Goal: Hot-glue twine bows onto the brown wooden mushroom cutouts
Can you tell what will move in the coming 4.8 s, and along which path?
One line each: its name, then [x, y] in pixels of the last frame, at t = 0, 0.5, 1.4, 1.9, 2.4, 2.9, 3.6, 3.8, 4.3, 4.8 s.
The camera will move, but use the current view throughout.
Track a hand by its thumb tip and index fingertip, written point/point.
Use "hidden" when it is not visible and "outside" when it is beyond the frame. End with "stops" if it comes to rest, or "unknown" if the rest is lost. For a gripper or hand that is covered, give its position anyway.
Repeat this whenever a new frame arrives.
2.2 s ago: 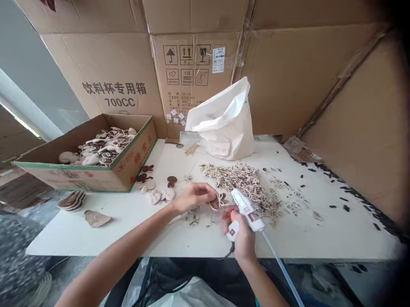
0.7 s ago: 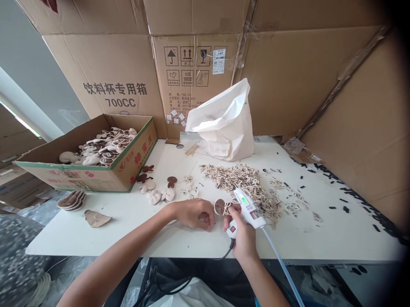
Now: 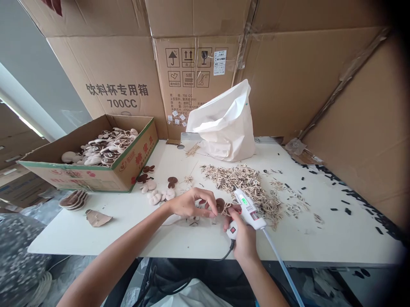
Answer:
left hand: [214, 220]/[218, 217] [215, 217]/[216, 213] [216, 210]/[219, 207] [214, 203]/[217, 194] [220, 210]/[212, 211] [218, 210]/[211, 212] [217, 212]/[210, 214] [217, 212]/[211, 215] [218, 208]/[210, 212] [217, 199]/[215, 205]

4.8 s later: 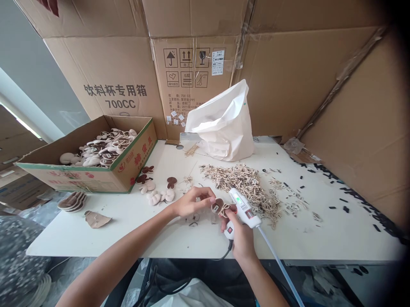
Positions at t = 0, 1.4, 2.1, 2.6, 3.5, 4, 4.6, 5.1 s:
left hand: [216, 199]/[215, 205] [218, 199]/[209, 212] [207, 181]/[214, 191] [202, 175]/[193, 193] [220, 202]/[216, 215] [220, 203]/[216, 218] [221, 210]/[217, 222] [219, 203]/[214, 218]

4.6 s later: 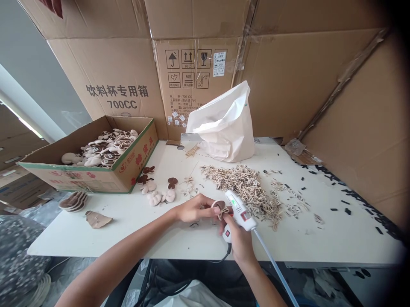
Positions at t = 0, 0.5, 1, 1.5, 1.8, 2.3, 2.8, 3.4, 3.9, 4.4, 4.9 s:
left hand: [222, 210]/[218, 223] [220, 203]/[215, 219] [220, 204]/[217, 219] [219, 202]/[217, 219] [218, 205]/[219, 218] [219, 201]/[218, 217] [218, 198]/[214, 212] [216, 202]/[216, 213] [211, 186]/[211, 191] [209, 184]/[208, 190] [205, 181]/[205, 189]

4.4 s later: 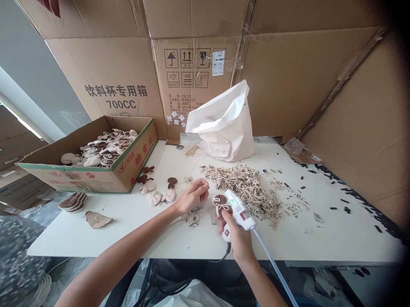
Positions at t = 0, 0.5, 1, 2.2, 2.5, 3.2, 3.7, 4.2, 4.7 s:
left hand: [209, 184]/[207, 190] [205, 181]/[205, 189] [206, 180]/[205, 191] [203, 178]/[202, 190] [202, 178]/[201, 184] [202, 180]/[200, 190] [200, 175]/[201, 181] [197, 176]/[197, 189] [203, 177]/[204, 183]

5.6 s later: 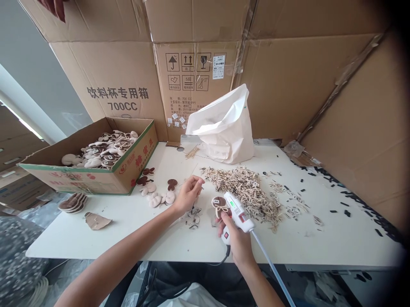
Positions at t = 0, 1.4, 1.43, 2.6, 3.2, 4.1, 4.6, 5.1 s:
left hand: [203, 179]/[203, 184] [195, 175]/[196, 181] [195, 175]/[196, 181] [197, 177]/[197, 187] [203, 179]/[203, 185] [198, 177]/[197, 185] [197, 175]/[195, 189] [204, 182]/[201, 195]

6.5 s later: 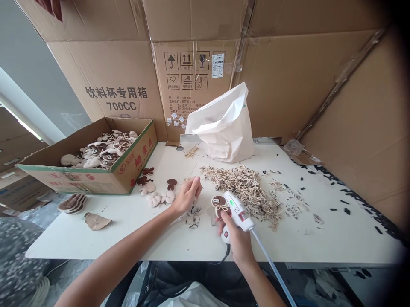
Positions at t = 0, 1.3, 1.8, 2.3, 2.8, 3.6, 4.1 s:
left hand: [198, 175]/[198, 193] [216, 198]/[212, 207] [217, 202]/[215, 207] [217, 199]/[209, 209] [217, 204]/[208, 211] [218, 202]/[213, 217] [218, 202]/[212, 214]

